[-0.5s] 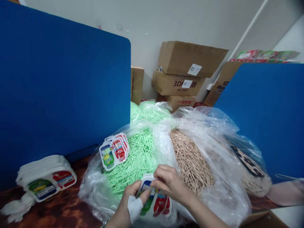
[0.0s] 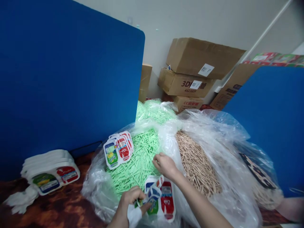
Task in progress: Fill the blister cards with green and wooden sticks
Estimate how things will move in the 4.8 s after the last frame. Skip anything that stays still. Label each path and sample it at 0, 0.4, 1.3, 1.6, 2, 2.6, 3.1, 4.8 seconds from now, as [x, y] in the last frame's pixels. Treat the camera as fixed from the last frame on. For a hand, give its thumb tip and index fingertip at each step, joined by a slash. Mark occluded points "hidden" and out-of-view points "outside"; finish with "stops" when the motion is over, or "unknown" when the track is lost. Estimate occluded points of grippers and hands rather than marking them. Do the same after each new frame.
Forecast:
green and red soda-print pouch: [151, 195] [149, 184] [152, 162] [150, 161] [151, 161] [153, 158] [126, 154] [126, 149]
green and red soda-print pouch: [161, 200] [161, 200] [161, 200] [161, 200] [161, 200] [161, 200] [160, 198] [152, 176]
bunch of green sticks: hidden hidden [170, 138] [161, 146] [162, 146] hidden hidden hidden
left hand: [148, 201]/[141, 207] [146, 189]/[140, 197] [152, 167]/[148, 172] [152, 166]/[148, 171] [153, 165]/[151, 169] [151, 163]/[151, 156] [125, 151]/[122, 150] [168, 175]/[163, 175]
right hand: [155, 161]/[155, 161] [150, 160]/[151, 161] [173, 131]/[167, 132] [160, 144]/[155, 144] [162, 143]/[155, 145] [161, 146]/[157, 150] [160, 181]/[160, 171] [201, 162]/[197, 158]

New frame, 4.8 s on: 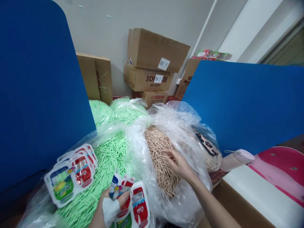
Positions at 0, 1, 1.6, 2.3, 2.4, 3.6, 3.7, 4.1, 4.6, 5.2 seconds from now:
green and red soda-print pouch: [121, 191] hidden [133, 183] [133, 182] [133, 182] [148, 169] [148, 168] [146, 168] [136, 177] [113, 188]
bunch of wooden sticks: hidden hidden [170, 158] [164, 160] [163, 159] [159, 158] [158, 157] hidden hidden hidden
right hand: [166, 157]/[164, 153] [168, 157]/[167, 157] [168, 152]/[166, 156] [161, 154]/[159, 152] [161, 152]/[159, 152] [165, 146]/[154, 140] [167, 144]/[155, 139] [156, 154]/[158, 136] [135, 167]/[138, 168] [117, 178]/[117, 180]

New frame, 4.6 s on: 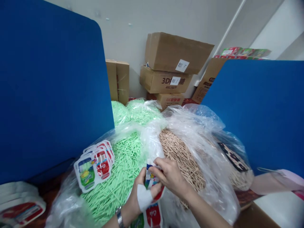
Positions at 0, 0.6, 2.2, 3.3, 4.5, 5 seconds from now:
green and red soda-print pouch: [153, 177] [131, 184] [129, 182] [124, 170] [117, 175] [116, 173]
right hand: [151, 168]/[153, 170] [134, 175]/[133, 177] [128, 143]/[129, 145] [128, 151]/[124, 152] [136, 157]/[133, 155] [139, 160]/[139, 153]

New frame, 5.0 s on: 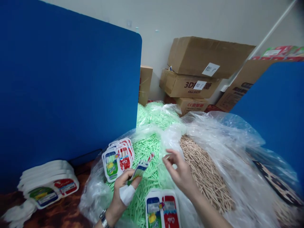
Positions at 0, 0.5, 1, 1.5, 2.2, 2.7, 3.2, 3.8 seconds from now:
green and red soda-print pouch: [141, 170] [145, 172] [146, 174] [146, 175] [148, 177] [143, 175] [120, 163] [116, 163]
green and red soda-print pouch: [162, 212] [162, 212] [162, 212] [162, 212] [162, 212] [162, 212] [162, 212] [164, 197]
single wooden stick: [167, 156] [164, 154] [163, 154] [164, 156] [156, 155] hidden hidden hidden
left hand: [139, 177]/[139, 177] [143, 180]/[143, 181] [144, 181]/[144, 182] unknown
right hand: [164, 162]/[164, 155] [164, 157]/[169, 151] [161, 155]/[165, 151] [162, 157]/[165, 152] [158, 157]/[161, 157] [150, 176]/[146, 158] [147, 171]/[143, 161] [170, 181]/[171, 185]

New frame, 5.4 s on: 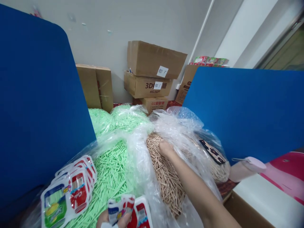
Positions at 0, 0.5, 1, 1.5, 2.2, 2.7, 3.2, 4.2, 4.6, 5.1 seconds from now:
green and red soda-print pouch: hidden hidden [121, 213] [126, 211] [135, 201] [142, 187] [138, 187] [105, 213] [109, 213] [108, 210]
bunch of wooden sticks: hidden hidden hidden [169, 163] [167, 158] [163, 164] [152, 168] hidden hidden hidden
right hand: [158, 147]/[160, 145] [157, 150]/[159, 146] [166, 155]/[165, 157] [169, 159]/[164, 162] [165, 157]/[161, 157] [157, 168]/[149, 170] [156, 172]/[156, 153] [114, 198]/[111, 203] [118, 170]/[117, 152] [118, 166]/[117, 153]

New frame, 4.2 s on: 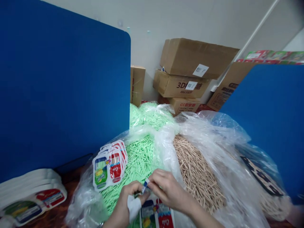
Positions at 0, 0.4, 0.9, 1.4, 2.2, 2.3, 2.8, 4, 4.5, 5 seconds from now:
green and red soda-print pouch: [146, 187] [144, 190] [143, 188] [145, 185] [144, 191] [144, 190] [142, 188] [141, 177] [141, 171] [142, 171]
bunch of green sticks: hidden hidden hidden hidden hidden [140, 156] [147, 151] [154, 156] [152, 160] hidden
left hand: [148, 191]/[143, 200] [144, 199]/[134, 204] [142, 194]/[134, 201] [145, 195]/[135, 199] [142, 197]/[135, 204] [142, 197]/[134, 204] [142, 193]/[134, 201] [141, 183]/[141, 187] [142, 178]/[143, 179] [142, 176]/[143, 179]
right hand: [151, 179]/[148, 182] [145, 159]/[145, 144] [144, 156]/[144, 145] [144, 150]/[142, 147] [139, 155]/[141, 154] [138, 158]/[140, 156] [146, 144]/[146, 149] [157, 150]/[151, 155] [150, 160]/[147, 151] [148, 165]/[145, 150]

